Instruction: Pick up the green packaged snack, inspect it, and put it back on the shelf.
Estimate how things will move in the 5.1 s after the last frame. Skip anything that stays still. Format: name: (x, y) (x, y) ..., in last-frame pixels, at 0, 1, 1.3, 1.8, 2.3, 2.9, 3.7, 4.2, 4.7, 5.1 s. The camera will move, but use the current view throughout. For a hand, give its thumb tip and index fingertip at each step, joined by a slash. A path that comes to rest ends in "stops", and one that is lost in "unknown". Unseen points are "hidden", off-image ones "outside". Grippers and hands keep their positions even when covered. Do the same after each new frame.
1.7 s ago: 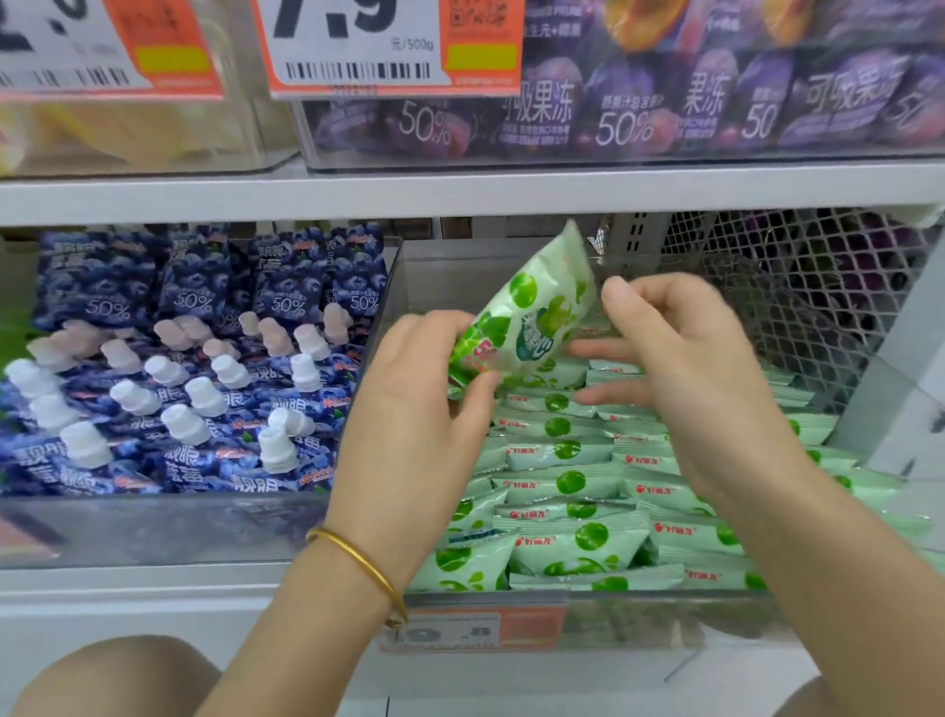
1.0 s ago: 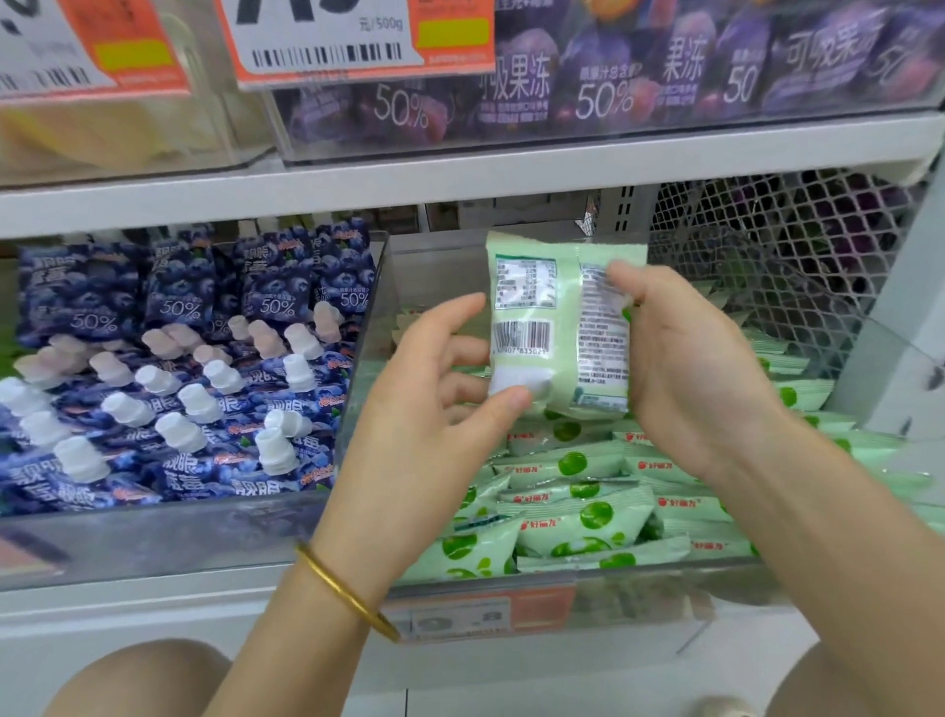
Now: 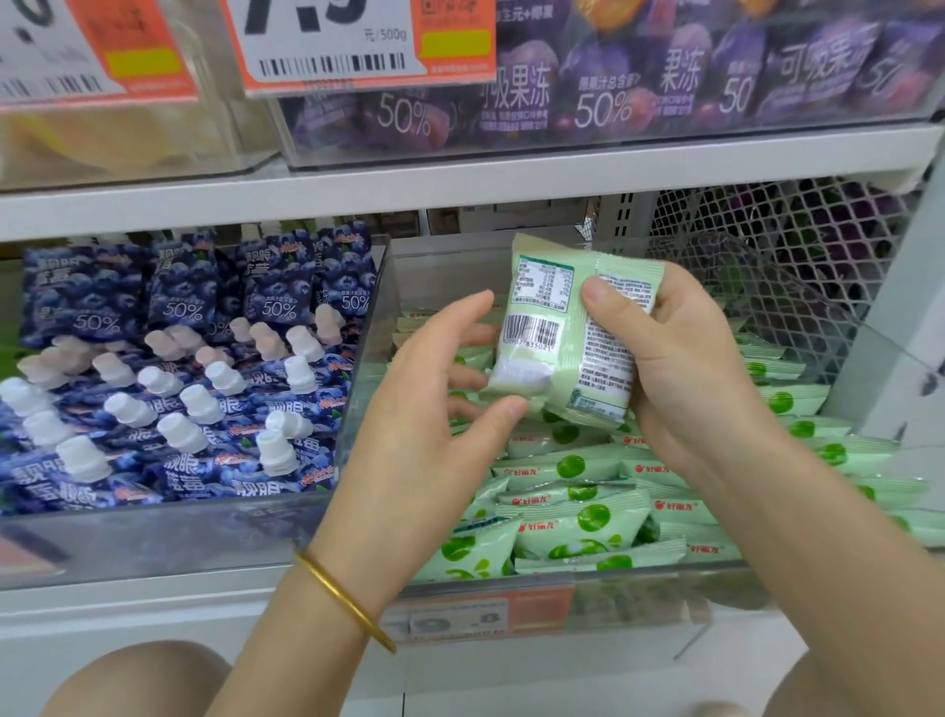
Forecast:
green snack packet: (573, 331) (558, 292) (555, 323) (525, 353) (516, 365) (528, 370) stops
green snack packet: hidden hidden hidden hidden hidden (525, 347) (529, 312) (517, 345) (576, 325) (549, 332)
left hand: (524, 397)/(513, 290) (498, 370)/(466, 272) (499, 407)/(483, 340) (483, 416)/(480, 356) (489, 412)/(479, 351) (494, 409)/(478, 345) (501, 385)/(455, 297) (488, 358)/(500, 336) (563, 391)/(554, 310) (533, 388)/(508, 315)
right hand: (584, 283)/(588, 269) (573, 285)/(584, 259) (564, 304)/(571, 286) (524, 347)/(522, 325) (521, 373)/(532, 358) (541, 310)/(528, 310) (534, 274)/(538, 273) (565, 305)/(572, 256) (585, 304)/(546, 289) (585, 280)/(536, 290)

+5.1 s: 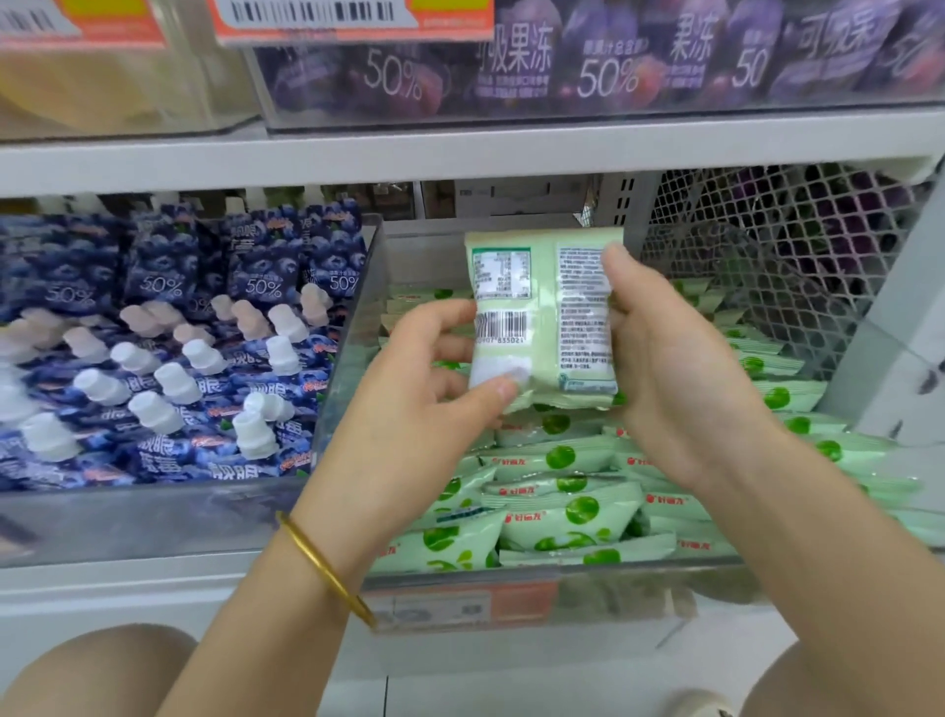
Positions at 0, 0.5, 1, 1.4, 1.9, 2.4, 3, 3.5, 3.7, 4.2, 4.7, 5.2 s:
green snack packet: (543, 316) (542, 317) (544, 316) (557, 312) (503, 287) (547, 267) (510, 318) (518, 339) stops
green snack packet: hidden hidden hidden hidden hidden hidden hidden (509, 316) (509, 316) (520, 282) (570, 367) (535, 316)
left hand: (525, 375)/(502, 298) (518, 396)/(501, 297) (520, 391)/(500, 285) (513, 371)/(483, 284) (477, 350)/(500, 293) (485, 374)/(465, 293) (500, 397)/(471, 327) (502, 394)/(473, 330) (501, 394)/(472, 330) (494, 362)/(446, 282) (518, 351)/(527, 335) (519, 376)/(502, 311)
right hand: (583, 263)/(531, 273) (571, 280)/(537, 278) (573, 278)/(542, 275) (580, 276)/(570, 260) (547, 307)/(577, 245) (563, 255)/(576, 252) (511, 335)/(516, 305) (519, 307)/(518, 303) (528, 312)/(538, 307) (553, 244)/(552, 240) (539, 298)/(547, 271) (561, 292)/(540, 270)

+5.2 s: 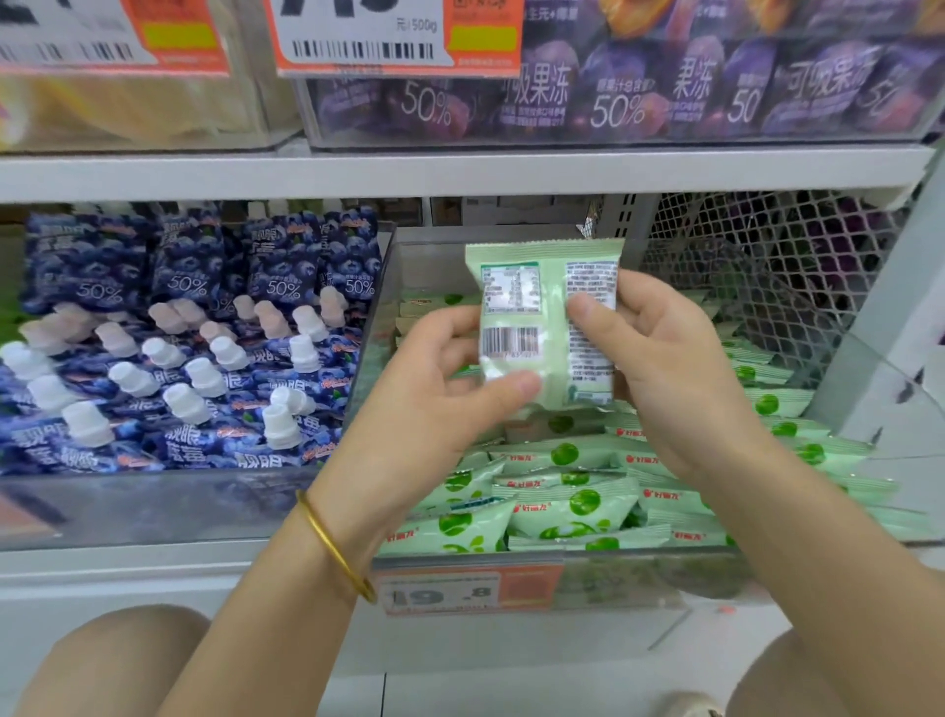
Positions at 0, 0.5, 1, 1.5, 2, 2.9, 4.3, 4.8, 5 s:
green snack packet: (546, 322) (563, 317) (561, 320) (565, 307) (530, 355) (513, 298) (520, 323) stops
left hand: (530, 377)/(515, 317) (528, 399)/(523, 296) (524, 395)/(525, 291) (584, 381)/(533, 283) (499, 385)/(534, 328) (512, 390)/(479, 316) (513, 396)/(485, 320) (512, 366)/(439, 253) (515, 358)/(516, 314)
right hand: (569, 301)/(550, 281) (594, 280)/(562, 272) (594, 282)/(562, 280) (573, 289)/(562, 283) (547, 368)/(534, 323) (533, 303)/(540, 287) (542, 296)/(546, 305) (561, 262)/(558, 265) (563, 271)/(566, 270)

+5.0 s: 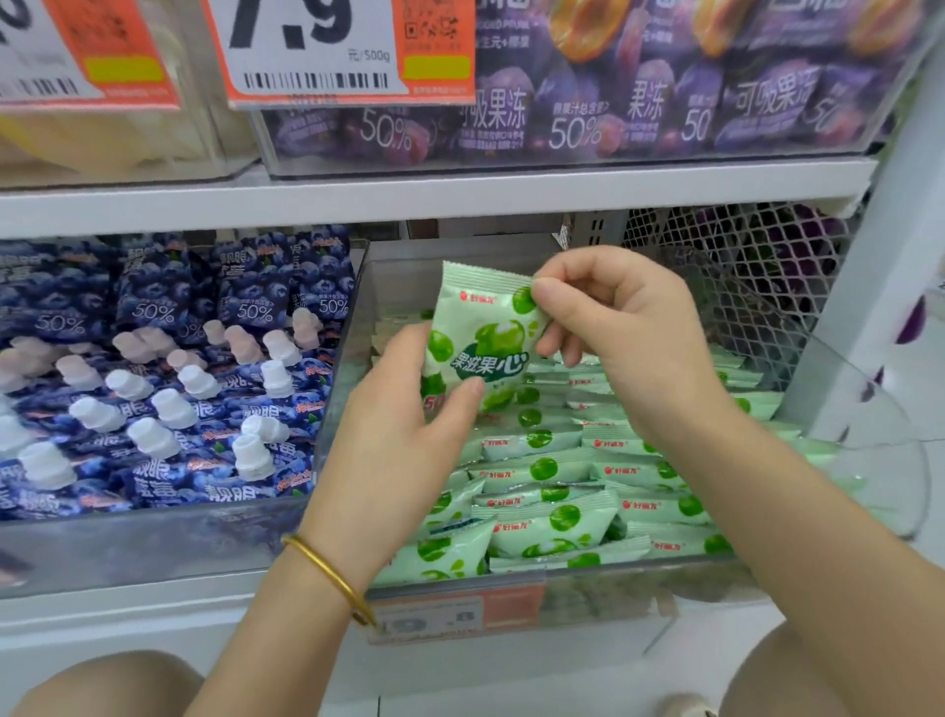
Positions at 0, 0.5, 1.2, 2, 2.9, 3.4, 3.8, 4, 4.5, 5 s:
green snack packet: (484, 337) (536, 346) (543, 337) (540, 341) (502, 356) (519, 299) (505, 292) (499, 298) (484, 321) (492, 324)
left hand: (488, 378)/(487, 334) (555, 427)/(531, 330) (510, 419)/(496, 287) (495, 421)/(498, 288) (484, 397)/(509, 346) (490, 407)/(433, 299) (491, 410)/(449, 321) stops
right hand: (532, 289)/(534, 289) (540, 304)/(534, 281) (567, 282)/(552, 281) (569, 284)/(546, 279) (530, 363)/(525, 276) (535, 284)/(538, 272) (511, 269)/(521, 252) (515, 294)/(513, 279) (504, 319)/(491, 316) (511, 303)/(511, 304)

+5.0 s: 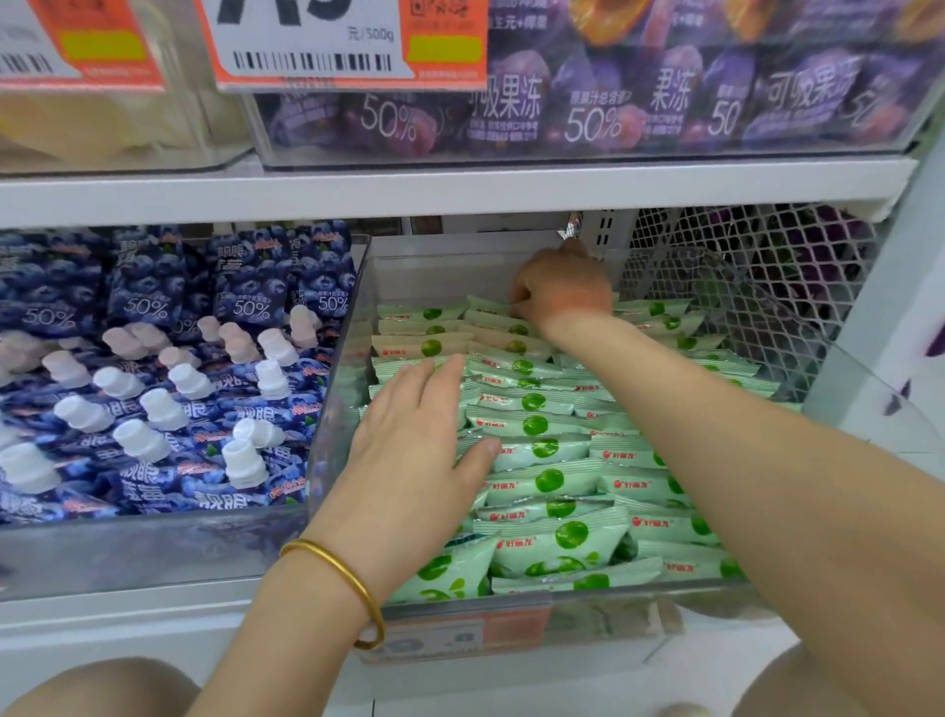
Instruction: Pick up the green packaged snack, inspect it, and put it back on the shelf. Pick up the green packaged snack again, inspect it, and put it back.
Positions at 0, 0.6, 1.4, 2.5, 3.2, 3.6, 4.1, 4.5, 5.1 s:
green snack packet: (493, 306) (535, 360) (503, 359) (520, 348) (502, 361) (533, 281) (511, 285) (488, 301) (485, 310)
left hand: (500, 422)/(459, 324) (446, 327)/(428, 277) (509, 433)/(506, 355) (508, 405)/(473, 318) (495, 392)/(521, 362) (504, 414)/(452, 308) (510, 429)/(483, 355) stops
right hand: (516, 302)/(516, 303) (572, 290)/(559, 287) (549, 315)/(524, 315) (560, 301)/(556, 318) (521, 383)/(512, 301) (544, 281)/(556, 264) (545, 282)/(536, 264) (508, 288)/(499, 276) (520, 312)/(500, 310)

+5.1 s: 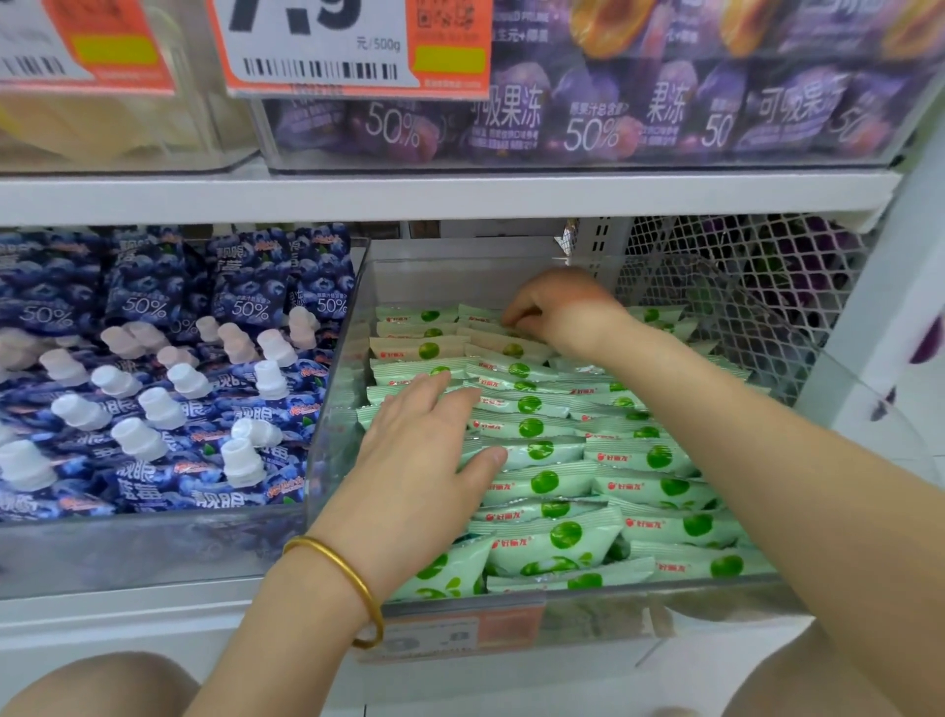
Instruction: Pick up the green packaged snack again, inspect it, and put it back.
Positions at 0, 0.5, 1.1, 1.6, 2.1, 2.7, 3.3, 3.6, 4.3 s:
green snack packet: (688, 565) (688, 565) (698, 570) (712, 470) (542, 367) (482, 331) (504, 339) (507, 338) (514, 336)
left hand: (507, 426)/(487, 355) (580, 448)/(567, 382) (630, 459)/(598, 382) (606, 378)/(615, 395) (525, 358)/(543, 341) (504, 373)/(499, 290) (497, 428)/(482, 297) (497, 433)/(484, 286) (513, 425)/(480, 282)
right hand: (519, 316)/(499, 313) (665, 461)/(667, 454) (664, 549)/(673, 543) (687, 381)/(683, 382) (574, 318)/(558, 319) (544, 309)/(491, 324) (526, 325)/(510, 326) (534, 319)/(513, 327) (537, 314)/(521, 332)

